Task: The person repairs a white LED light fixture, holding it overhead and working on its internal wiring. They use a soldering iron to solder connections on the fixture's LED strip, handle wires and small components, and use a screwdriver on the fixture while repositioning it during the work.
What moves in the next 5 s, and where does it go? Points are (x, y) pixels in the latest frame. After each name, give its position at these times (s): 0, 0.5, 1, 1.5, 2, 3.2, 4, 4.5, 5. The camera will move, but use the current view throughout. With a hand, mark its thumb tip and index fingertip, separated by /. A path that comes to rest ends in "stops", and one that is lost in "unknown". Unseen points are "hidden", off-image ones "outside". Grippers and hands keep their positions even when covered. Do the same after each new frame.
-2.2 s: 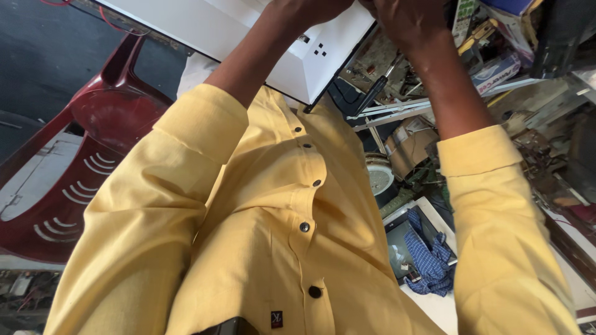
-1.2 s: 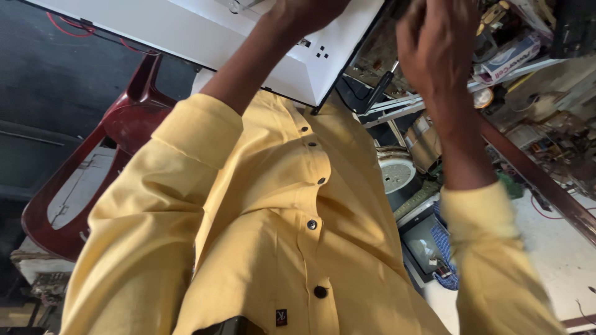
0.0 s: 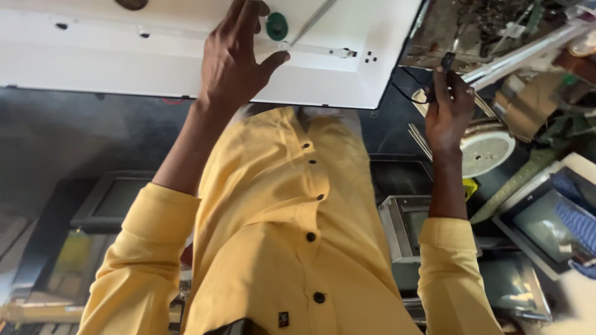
soldering iron with black handle: (448, 61) (462, 72) outside outside outside outside outside outside (515, 10)
green solder wire spool: (277, 26) (279, 11) (376, 56) (375, 40) (365, 9) (364, 8) (367, 7) (362, 8) (293, 42)
left hand: (283, 53)/(264, 17) (273, 22)/outside (346, 59)/(367, 28) (373, 23)/(368, 16) outside outside outside outside (284, 4)/(279, 30)
right hand: (437, 90)/(438, 68) (462, 108)/(478, 90) (423, 53)/(442, 30) (400, 10)/outside outside outside outside outside outside/(568, 7)

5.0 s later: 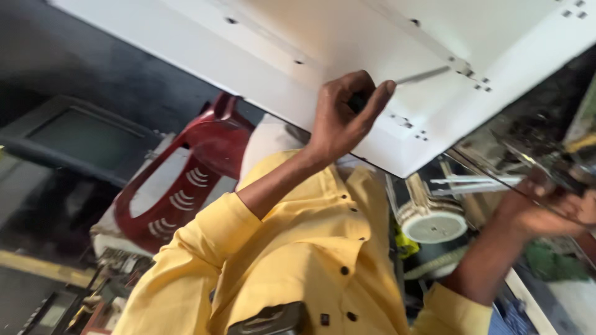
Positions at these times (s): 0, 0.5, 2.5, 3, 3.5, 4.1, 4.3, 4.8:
soldering iron with black handle: (545, 168) (527, 199) hidden hidden hidden hidden hidden (517, 180)
green solder wire spool: (359, 100) hidden (219, 8) (231, 9) (230, 11) (229, 14) (229, 14) (222, 15)
metal tweezers: (419, 76) (419, 76) hidden hidden hidden (224, 9) (225, 11) (203, 2)
left hand: (387, 86)/(368, 101) (258, 13)/outside outside outside unknown
right hand: (595, 196)/(578, 183) (555, 238)/(540, 221) unknown

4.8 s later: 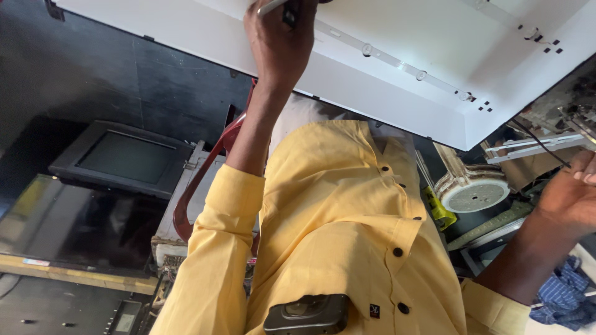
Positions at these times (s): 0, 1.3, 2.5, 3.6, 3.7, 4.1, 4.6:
soldering iron with black handle: (583, 132) (511, 170) (507, 167) (510, 164) (510, 164) (527, 164) (571, 157)
green solder wire spool: (291, 15) (439, 47) (434, 44) (431, 41) (434, 41) (448, 59) (455, 55)
metal tweezers: (273, 6) (442, 42) (436, 38) (432, 33) (434, 33) (461, 54) (460, 49)
left hand: outside/(307, 2) (473, 43)/(467, 42) (467, 43)/(454, 46) (464, 42)/(447, 48) (467, 40)/(449, 46) (483, 57)/(480, 47) (489, 49)/(481, 48)
right hand: outside/(590, 188) (539, 197)/(525, 187) (538, 196)/(518, 186) (542, 194)/(522, 185) (542, 194)/(522, 185) (560, 192)/(546, 184) outside/(593, 171)

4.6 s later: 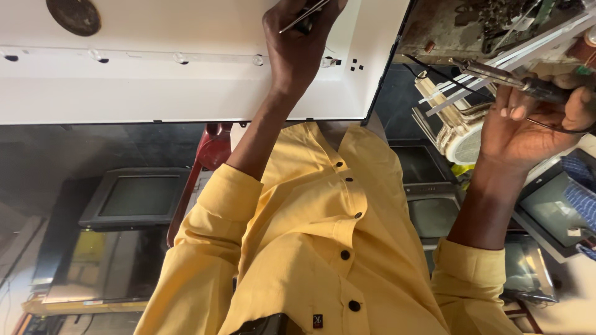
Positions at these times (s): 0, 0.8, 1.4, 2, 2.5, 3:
soldering iron with black handle: (520, 83) (525, 77) (530, 72) (532, 8) outside hidden
green solder wire spool: (304, 23) (309, 19) (309, 14) (324, 7) (337, 1) (342, 0)
metal tweezers: (305, 15) (306, 11) (285, 6) hidden hidden hidden
left hand: (335, 3)/(329, 4) outside/(330, 18) outside/(339, 3) outside/(337, 11) outside outside
right hand: (578, 98)/(549, 93) (586, 93)/(556, 90) (595, 88)/(563, 89) (551, 67)/(560, 30) (420, 11)/outside (435, 1)/outside

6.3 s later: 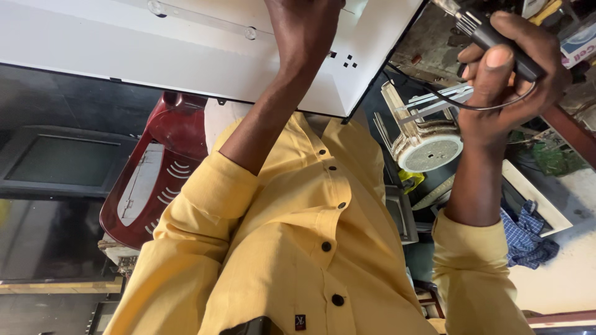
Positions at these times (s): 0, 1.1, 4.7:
soldering iron with black handle: (473, 24) (388, 86) (414, 66)
right hand: (496, 60)/(504, 23) (374, 118)/(386, 104) unknown

